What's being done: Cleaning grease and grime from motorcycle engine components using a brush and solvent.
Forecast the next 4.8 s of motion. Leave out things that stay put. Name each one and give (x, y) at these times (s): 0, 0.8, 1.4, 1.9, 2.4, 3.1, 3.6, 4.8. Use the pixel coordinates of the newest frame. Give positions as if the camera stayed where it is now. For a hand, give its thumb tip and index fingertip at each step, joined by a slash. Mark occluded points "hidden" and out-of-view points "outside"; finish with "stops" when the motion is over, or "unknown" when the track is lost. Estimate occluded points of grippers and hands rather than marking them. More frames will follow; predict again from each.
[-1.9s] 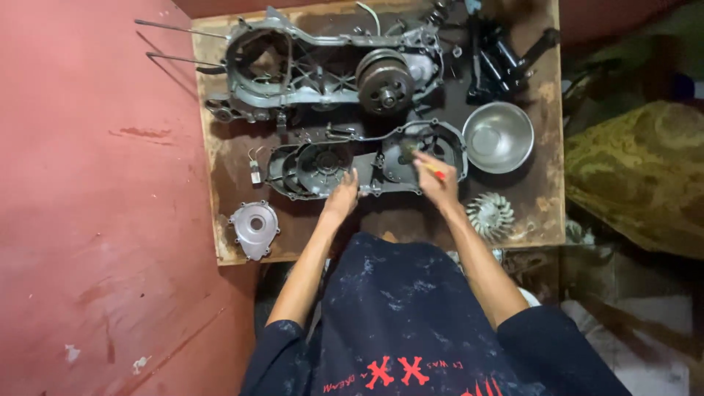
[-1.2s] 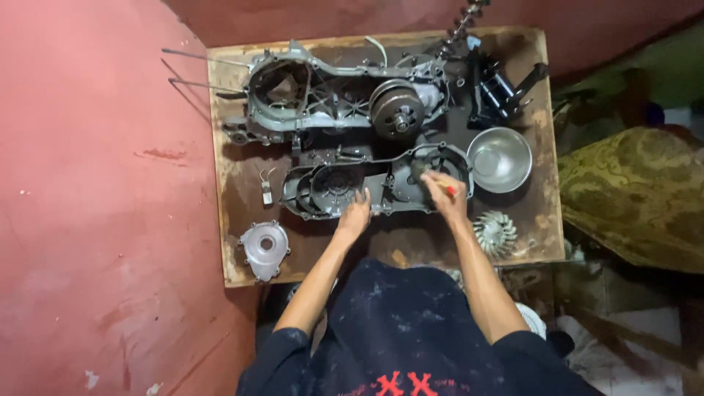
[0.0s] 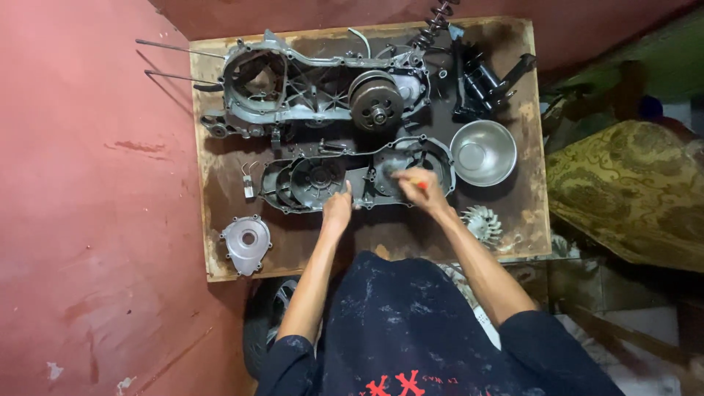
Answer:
yellow paintbrush with red tip: (412, 183) (415, 180) (423, 180) (404, 196) (417, 178) (417, 189) (495, 154) (414, 190)
right hand: (398, 186)/(391, 180) (409, 170)/(404, 164) (411, 179)/(408, 172) (400, 185)/(394, 178) (412, 169)/(409, 161) (402, 192)/(392, 183) (486, 144)/(487, 142) (412, 177)/(406, 173)

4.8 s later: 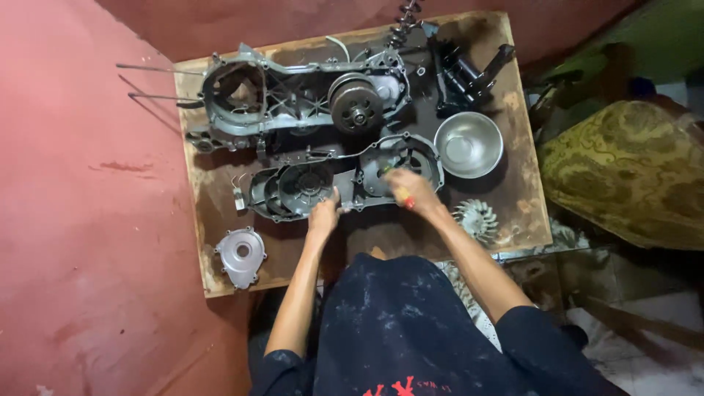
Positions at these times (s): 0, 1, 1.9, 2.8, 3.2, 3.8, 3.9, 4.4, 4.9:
yellow paintbrush with red tip: (400, 191) (411, 180) (387, 198) (393, 175) (391, 180) (393, 181) (380, 194) (368, 205) (335, 187)
left hand: (347, 210)/(335, 186) (345, 213)/(333, 188) (343, 212)/(324, 190) (342, 209)/(327, 193) (342, 208)/(326, 192) (341, 210)/(327, 193) (340, 210)/(328, 194) (341, 209)/(327, 192) (304, 222)/(265, 202)
right hand: (397, 179)/(391, 175) (406, 177)/(399, 172) (385, 188)/(379, 185) (375, 177)/(371, 173) (379, 175)/(378, 173) (379, 175)/(385, 172) (373, 187)/(379, 183) (362, 199)/(362, 197) (325, 194)/(323, 186)

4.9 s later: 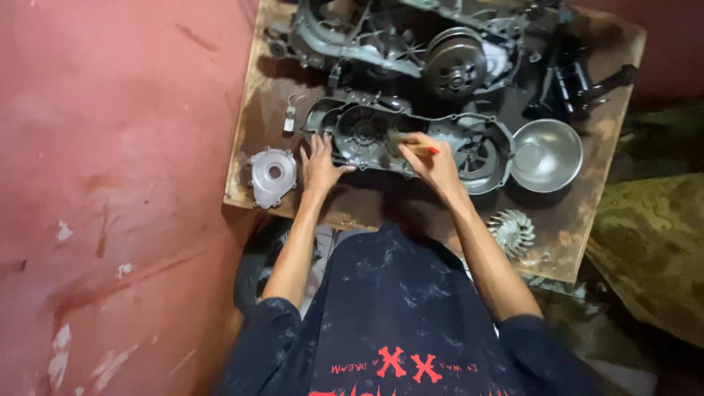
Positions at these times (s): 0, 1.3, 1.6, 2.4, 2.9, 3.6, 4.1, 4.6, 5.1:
yellow paintbrush with red tip: (412, 146) (384, 140) (454, 148) (473, 162) (462, 168) (465, 165) (471, 160) (445, 162) (415, 155)
left hand: (354, 167)/(325, 131) (350, 156)/(329, 123) (350, 156)/(331, 123) (395, 173)/(384, 140) (394, 170)/(383, 143) (397, 169)/(383, 141) (401, 169)/(388, 146) (402, 173)/(384, 150) (395, 174)/(378, 151)
right hand: (400, 149)/(401, 140) (375, 150)/(374, 150) (436, 147)/(437, 154) (460, 159)/(457, 153) (452, 158)/(450, 146) (456, 151)/(455, 143) (455, 148)/(455, 137) (434, 145)/(433, 132) (403, 152)/(403, 143)

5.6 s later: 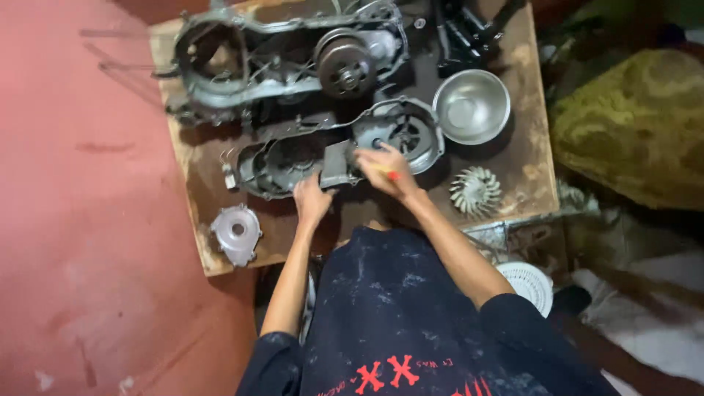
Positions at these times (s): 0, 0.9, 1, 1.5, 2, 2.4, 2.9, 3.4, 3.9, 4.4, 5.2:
yellow paintbrush with red tip: (376, 168) (476, 135) (428, 154) (400, 164) (405, 169) (427, 155) (420, 156) (391, 167) (384, 154) (393, 148) (382, 172)
right hand: (360, 160)/(357, 150) (467, 118)/(468, 113) (430, 130)/(431, 124) (401, 150)/(397, 144) (407, 155)/(403, 148) (416, 155)/(409, 147) (410, 153)/(403, 148) (393, 149)/(386, 146) (381, 144)/(376, 138) (389, 141)/(383, 137) (378, 162)/(373, 159)

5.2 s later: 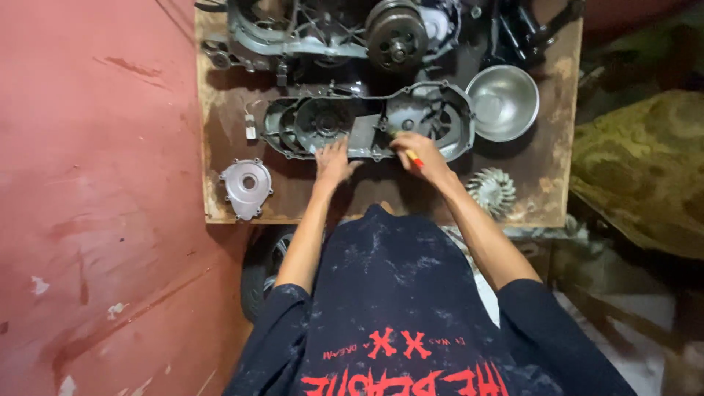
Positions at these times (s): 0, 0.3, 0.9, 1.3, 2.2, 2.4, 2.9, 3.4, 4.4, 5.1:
yellow paintbrush with red tip: (407, 152) (410, 153) (434, 134) (410, 132) (419, 144) (437, 139) (437, 139) (437, 127) (389, 134) (346, 127)
left hand: (361, 165)/(346, 135) (369, 164)/(342, 133) (366, 155)/(342, 133) (366, 156)/(341, 134) (366, 157)/(341, 134) (366, 157)/(342, 135) (366, 156)/(341, 133) (368, 157)/(343, 134) (352, 170)/(338, 141) (316, 168)/(284, 127)
right hand: (405, 141)/(401, 137) (408, 145)/(401, 140) (417, 141)/(410, 136) (408, 126)/(400, 120) (417, 131)/(422, 128) (426, 123)/(431, 121) (418, 134)/(418, 131) (414, 127)/(415, 122) (379, 126)/(379, 127) (339, 120)/(339, 130)

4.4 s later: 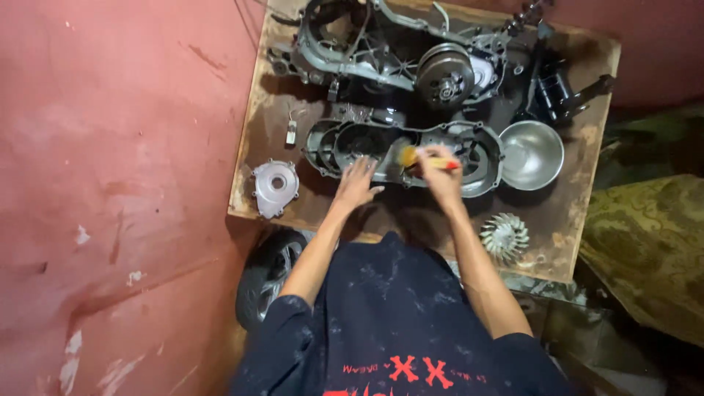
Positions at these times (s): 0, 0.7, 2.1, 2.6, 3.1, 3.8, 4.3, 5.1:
yellow paintbrush with red tip: (429, 161) (385, 148) (355, 167) (372, 166) (415, 169) (405, 180) (458, 181) (451, 171)
left hand: (381, 189)/(373, 160) (348, 180)/(328, 137) (349, 179)/(332, 135) (350, 177)/(331, 134) (347, 176)/(329, 135) (342, 179)/(328, 137) (332, 163)/(329, 134) (339, 170)/(326, 134)
right hand: (421, 151)/(420, 152) (380, 140)/(377, 150) (352, 165)/(348, 156) (371, 165)/(369, 159) (402, 174)/(400, 175) (401, 177)/(403, 181) (459, 171)/(459, 167) (457, 171)/(456, 162)

